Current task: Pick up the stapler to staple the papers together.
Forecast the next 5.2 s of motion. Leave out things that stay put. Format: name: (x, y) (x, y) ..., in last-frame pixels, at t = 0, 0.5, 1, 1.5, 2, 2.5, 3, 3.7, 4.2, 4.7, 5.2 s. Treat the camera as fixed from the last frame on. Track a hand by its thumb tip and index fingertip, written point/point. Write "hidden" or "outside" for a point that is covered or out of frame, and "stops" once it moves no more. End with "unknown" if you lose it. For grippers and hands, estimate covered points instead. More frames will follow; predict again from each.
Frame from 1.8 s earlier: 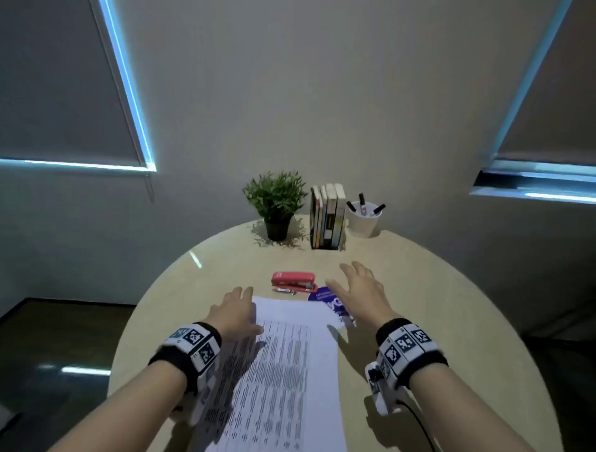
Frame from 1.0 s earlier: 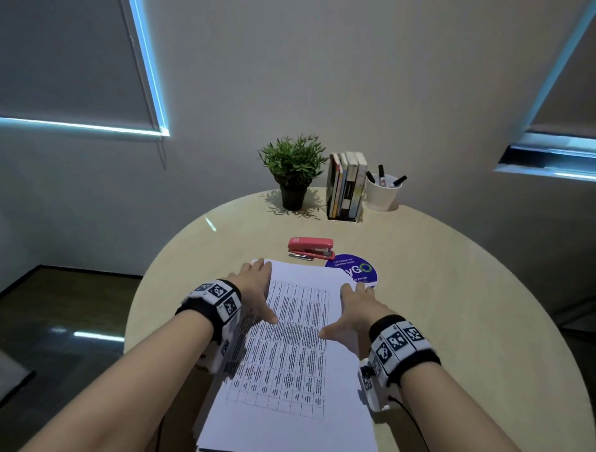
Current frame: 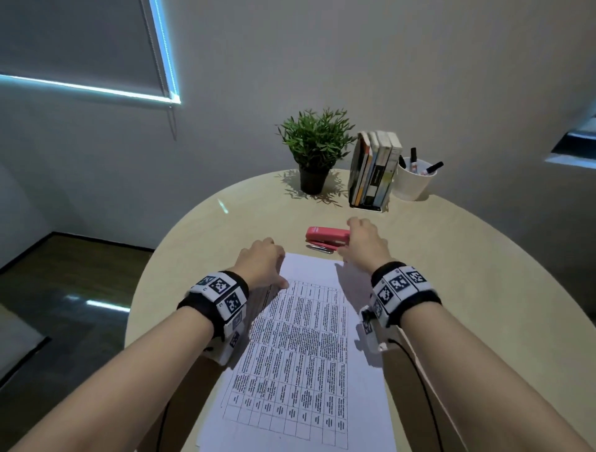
red stapler: (329, 239) (347, 236) (412, 230) (348, 336) (335, 345) (331, 349) (334, 336) (331, 331) (330, 326) (330, 311) (359, 312)
set of printed sheets: (303, 349) (306, 348) (326, 417) (334, 427) (330, 442) (332, 443) (333, 445) (332, 448) (331, 449) (332, 450) (348, 441)
left hand: (290, 283)/(283, 254) (295, 265)/(289, 258) (291, 321)/(304, 322) (304, 339)/(300, 306) (300, 385)/(297, 318) (297, 388)/(301, 315) (297, 386)/(301, 314) (296, 389)/(300, 317) (295, 388)/(300, 315) (297, 382)/(287, 335) (298, 344)/(286, 318)
right hand: (339, 247)/(347, 223) (354, 235)/(360, 236) (416, 226)/(411, 230) (337, 323)/(341, 329) (323, 317)/(336, 317) (322, 318)/(334, 329) (320, 315)/(333, 317) (322, 325)/(322, 302) (318, 316)/(318, 300) (325, 289)/(323, 286) (356, 289)/(358, 289)

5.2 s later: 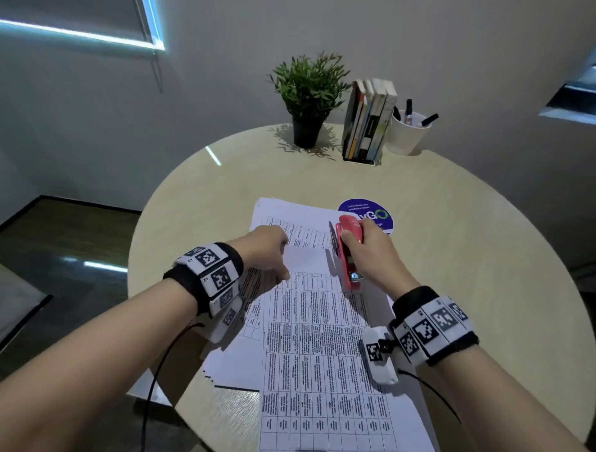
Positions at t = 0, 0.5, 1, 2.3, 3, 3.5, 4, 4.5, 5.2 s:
red stapler: (348, 250) (379, 248) (458, 248) (424, 271) (338, 278) (316, 286) (315, 288) (312, 290) (305, 272)
set of printed sheets: (335, 349) (343, 323) (450, 326) (459, 330) stops
set of printed sheets: (303, 228) (303, 228) (303, 228) (307, 291) (321, 363) (314, 376) stops
left hand: (291, 280)/(279, 259) (304, 277)/(295, 277) (394, 282)/(393, 272) (289, 207)/(282, 202) (286, 290)/(286, 258) (285, 321)/(278, 265) (286, 322)/(280, 262) (286, 321)/(283, 259) (287, 319)/(283, 255)
right hand: (346, 228)/(348, 229) (379, 225)/(384, 221) (459, 222)/(464, 221) (417, 246)/(419, 260) (325, 267)/(325, 251) (303, 278)/(314, 256) (305, 260)/(313, 268) (301, 260)/(306, 262) (303, 248)/(304, 249)

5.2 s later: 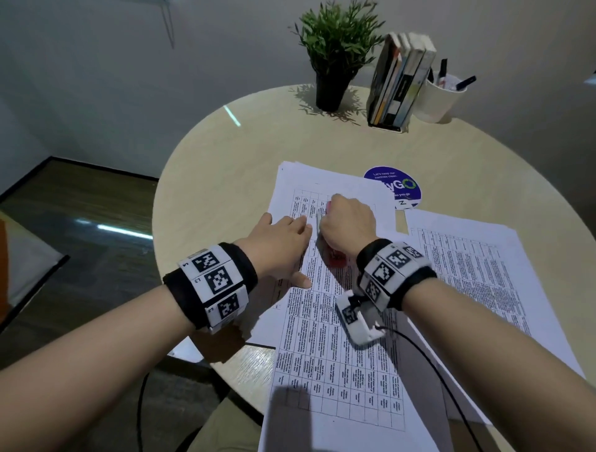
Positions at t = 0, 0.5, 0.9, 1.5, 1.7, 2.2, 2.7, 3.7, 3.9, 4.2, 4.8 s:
red stapler: (333, 239) (353, 220) (395, 225) (486, 225) (512, 217) (565, 203) (477, 237) (455, 244) (454, 245) (443, 237) (355, 257)
set of printed sheets: (346, 336) (350, 330) (356, 322) (376, 306) (400, 264) (511, 293) (499, 307) stops
set of printed sheets: (317, 194) (317, 194) (317, 194) (317, 194) (317, 194) (317, 194) (317, 194) (358, 281) (373, 314) (373, 321) (361, 336)
left hand: (315, 284)/(310, 221) (317, 278)/(307, 230) (320, 261)/(305, 233) (326, 244)/(318, 236) (355, 198)/(334, 190) (414, 226)/(422, 226) (349, 185)/(344, 163) (306, 194)/(299, 193) (313, 219)/(308, 215) (320, 223)/(320, 209) (319, 283)/(315, 226)
right hand: (332, 214)/(333, 215) (347, 201)/(348, 196) (393, 200)/(390, 195) (489, 199)/(489, 184) (522, 194)/(523, 179) (578, 176)/(582, 154) (476, 214)/(475, 204) (455, 228)/(448, 232) (454, 230)/(447, 231) (441, 216)/(433, 210) (344, 228)/(354, 239)

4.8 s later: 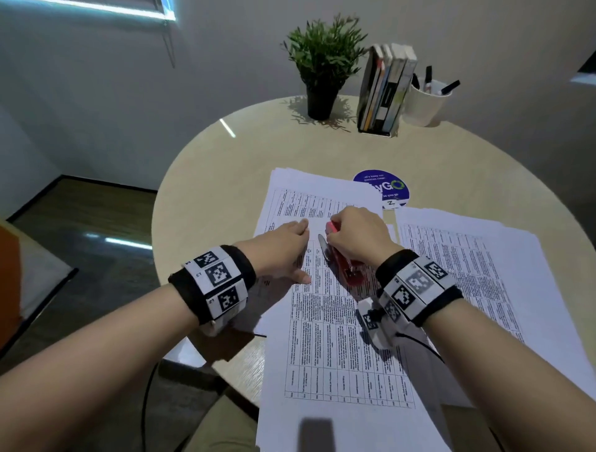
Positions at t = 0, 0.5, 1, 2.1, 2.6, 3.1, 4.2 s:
red stapler: (343, 254) (339, 246) (332, 243) (413, 217) (473, 214) (540, 196) (435, 243)
set of printed sheets: (343, 324) (340, 324) (339, 322) (351, 308) (342, 254) (475, 279) (477, 285)
set of printed sheets: (312, 200) (312, 200) (312, 200) (312, 200) (312, 200) (312, 200) (326, 267)
left hand: (309, 280)/(305, 226) (308, 284)/(307, 227) (308, 283)/(309, 225) (303, 242)/(295, 225) (288, 219)/(287, 212) (396, 234)/(400, 231) (291, 190)/(290, 184)
right hand: (331, 227)/(341, 237) (326, 222)/(333, 228) (329, 220)/(334, 228) (414, 196)/(406, 189) (476, 187)/(485, 174) (551, 165)/(565, 149) (434, 227)/(433, 232)

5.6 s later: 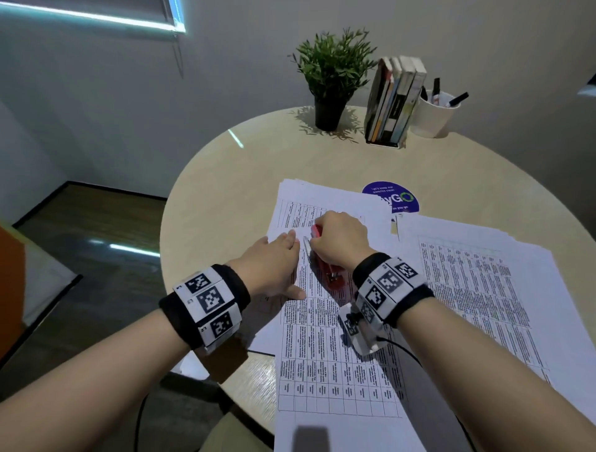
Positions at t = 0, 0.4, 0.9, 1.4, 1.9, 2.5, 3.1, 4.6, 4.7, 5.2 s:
red stapler: (327, 257) (327, 252) (327, 235) (416, 244) (466, 239) (582, 208) (460, 254) (443, 261) (441, 253) (338, 258)
set of printed sheets: (340, 334) (340, 332) (341, 336) (356, 324) (352, 288) (450, 272) (495, 313) stops
set of printed sheets: (312, 205) (312, 205) (312, 205) (312, 205) (312, 205) (312, 205) (312, 205) (340, 315) (338, 317) (334, 333)
left hand: (306, 296)/(297, 234) (307, 295)/(299, 234) (309, 295)/(296, 242) (295, 259)/(292, 240) (295, 243)/(300, 235) (384, 215)/(392, 207) (313, 214)/(302, 182) (314, 230)/(307, 230) (314, 237)/(310, 224) (304, 289)/(294, 249)
right hand: (314, 235)/(320, 240) (315, 230)/(320, 236) (325, 213)/(325, 223) (414, 222)/(408, 217) (468, 212)/(472, 201) (587, 174)/(595, 158) (455, 232)/(456, 221) (438, 242)/(434, 244) (433, 234)/(428, 233) (323, 238)/(324, 236)

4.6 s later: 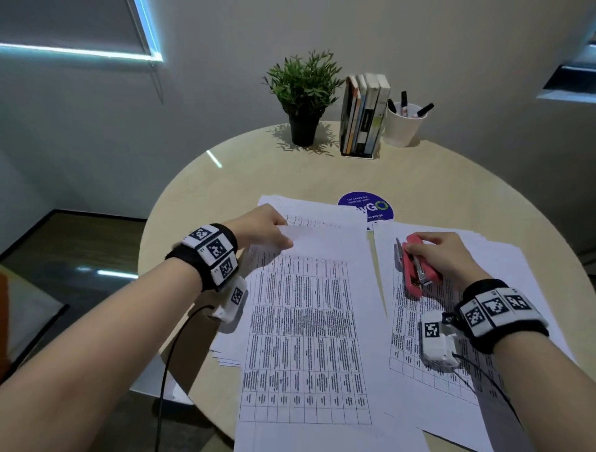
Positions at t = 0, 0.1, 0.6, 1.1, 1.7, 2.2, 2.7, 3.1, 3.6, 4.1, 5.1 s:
red stapler: (416, 266) (413, 258) (315, 270) (307, 265) (296, 247) (390, 261) (423, 265) (500, 222) (469, 243) (423, 261) (420, 261)
set of printed sheets: (315, 326) (313, 328) (304, 347) (304, 346) (302, 344) (317, 330) (303, 296) (328, 253) (461, 320) (462, 316) (462, 316)
set of printed sheets: (315, 214) (315, 214) (315, 214) (315, 214) (315, 214) (315, 214) (315, 214) (315, 214) (315, 214) (315, 214) (315, 293)
left hand: (290, 244)/(283, 244) (290, 251)/(287, 238) (282, 302)/(273, 264) (286, 307)/(274, 264) (285, 305)/(273, 263) (278, 278)/(265, 243) (258, 260)/(253, 251) (282, 226)/(276, 219) (385, 254)/(381, 251) (304, 233)/(281, 210) (284, 206)/(282, 205)
right hand: (410, 248)/(407, 249) (404, 239)/(400, 239) (299, 251)/(300, 248) (290, 241)/(294, 246) (291, 229)/(296, 234) (381, 239)/(377, 236) (414, 245)/(413, 241) (493, 196)/(502, 183) (462, 220)/(468, 207) (416, 246)/(411, 244) (410, 244)/(408, 239)

